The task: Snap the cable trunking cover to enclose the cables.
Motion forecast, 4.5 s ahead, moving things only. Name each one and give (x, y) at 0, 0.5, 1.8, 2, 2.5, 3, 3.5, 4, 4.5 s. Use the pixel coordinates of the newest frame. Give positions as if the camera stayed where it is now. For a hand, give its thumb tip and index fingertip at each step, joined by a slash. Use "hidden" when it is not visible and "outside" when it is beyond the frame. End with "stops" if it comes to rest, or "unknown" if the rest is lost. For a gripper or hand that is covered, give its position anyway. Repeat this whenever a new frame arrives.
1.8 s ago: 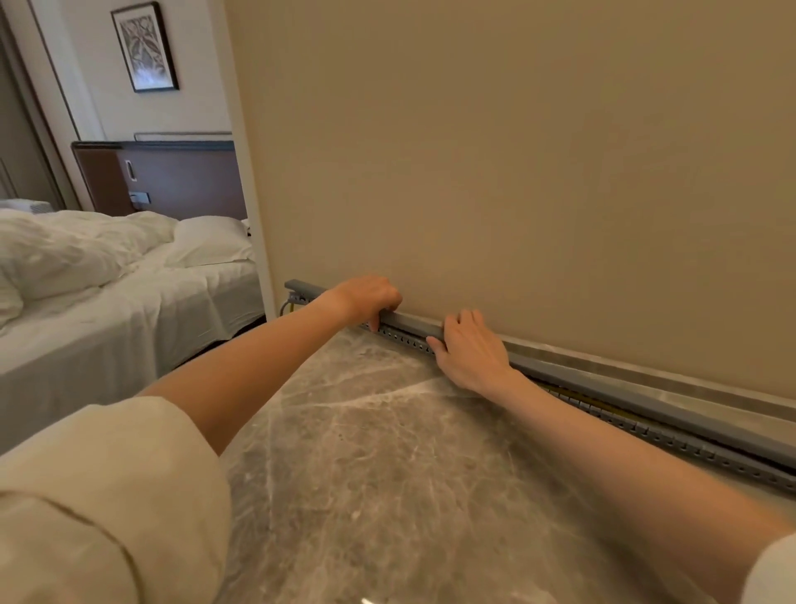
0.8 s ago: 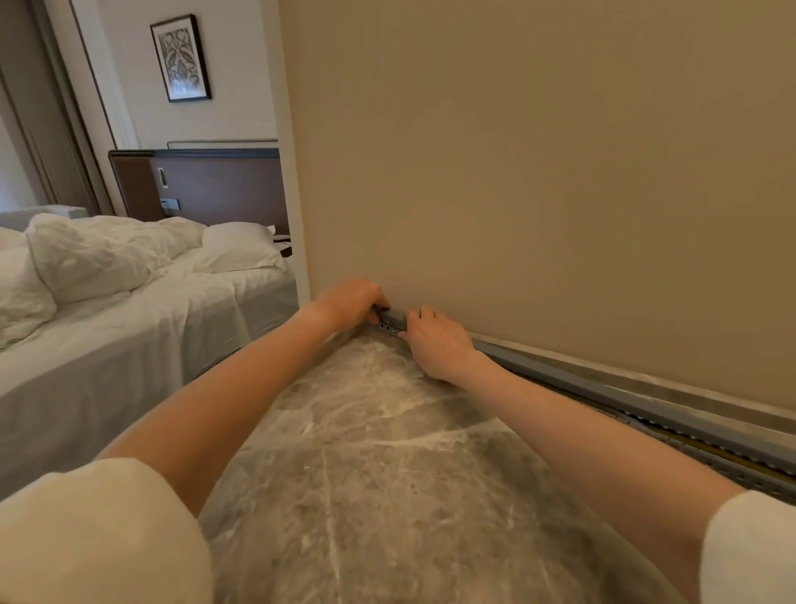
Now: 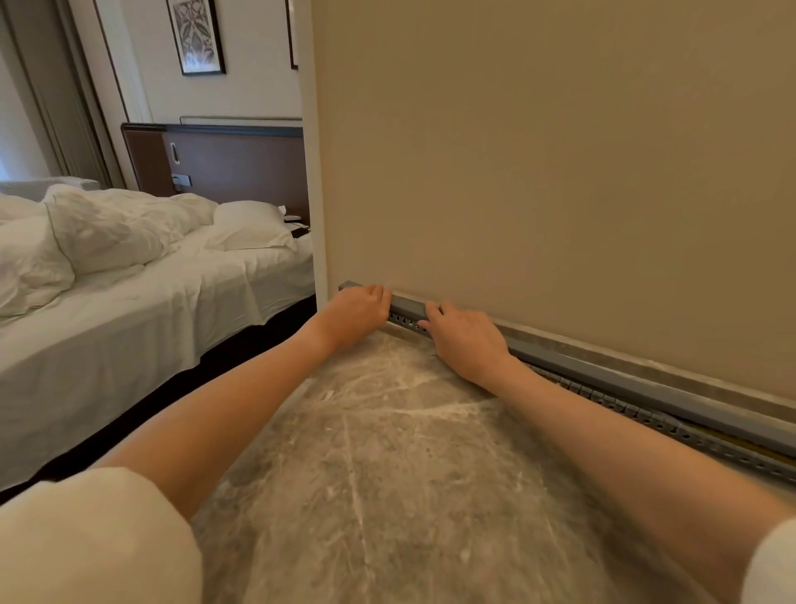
grey slotted cable trunking with cover and cables: (578, 379) (568, 372) (556, 383) (559, 385) (549, 382) (552, 383) (545, 376) (540, 378) (534, 383)
left hand: (374, 300)/(382, 288) (377, 300)/(387, 279) (373, 283)/(359, 298) (375, 282)/(361, 302) (374, 281)/(359, 303) (377, 279)/(360, 311) (349, 321)/(357, 315) (352, 285)/(344, 305) (354, 289)/(343, 307)
right hand: (419, 320)/(430, 313) (412, 299)/(408, 332) (393, 310)/(396, 308) (401, 309)/(398, 325) (401, 302)/(398, 315) (396, 303)/(395, 317) (396, 310)/(390, 325) (368, 305)/(368, 331) (364, 315)/(356, 329)

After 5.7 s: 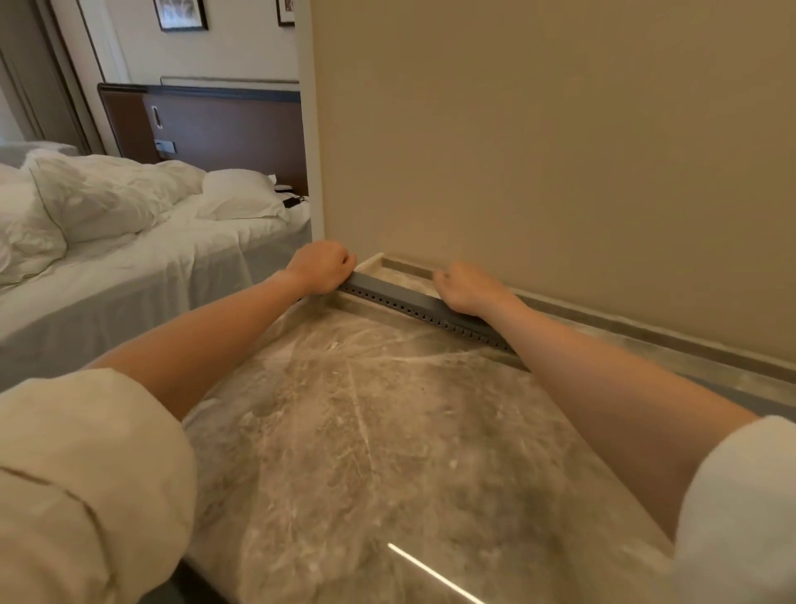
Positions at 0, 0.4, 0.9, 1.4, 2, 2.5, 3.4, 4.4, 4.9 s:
grey slotted cable trunking with cover and cables: (529, 341) (564, 358) (669, 392) (683, 377) (677, 369) (695, 357) (675, 352) (690, 345) (721, 337)
left hand: (352, 254)/(331, 274) (509, 316)/(479, 337) (606, 382)/(598, 365) (620, 351)/(629, 329) (611, 359)/(608, 339) (613, 342)/(613, 326) outside outside outside
right hand: (440, 271)/(454, 294) (537, 338)/(580, 368) (679, 409)/(700, 393) (695, 385)/(706, 373) (697, 382)/(694, 356) (762, 376)/(758, 367) outside outside outside

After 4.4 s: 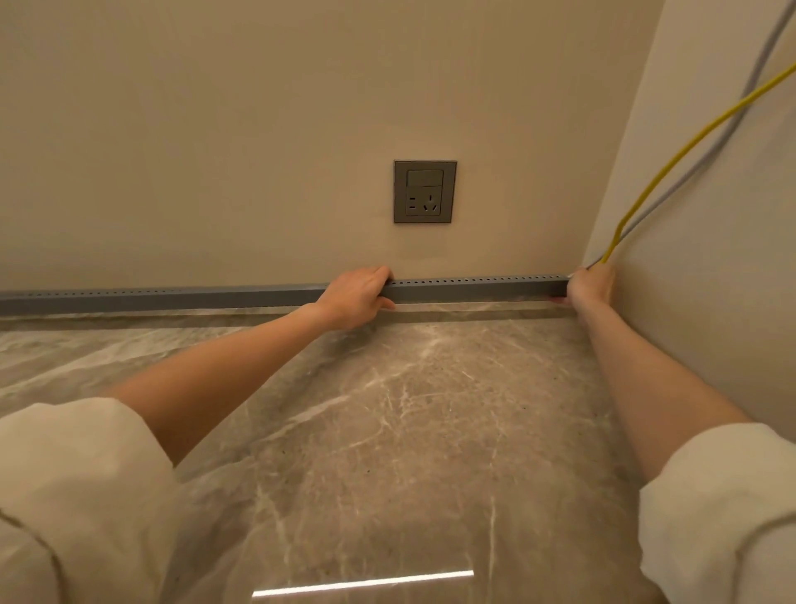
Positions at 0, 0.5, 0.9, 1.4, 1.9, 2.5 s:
grey slotted cable trunking with cover and cables: (274, 298) (292, 285) (297, 289) (261, 291) (280, 285) (289, 287)
left hand: (393, 300)/(385, 285) (409, 286)/(407, 269) (420, 294)/(421, 271) (309, 299)/(303, 275) (293, 296)/(284, 277) (308, 301)/(294, 271)
right hand: (581, 274)/(579, 274) (594, 259)/(585, 265) (512, 272)/(517, 280) (495, 277)/(497, 280) (494, 271)/(496, 284) (496, 267)/(497, 286)

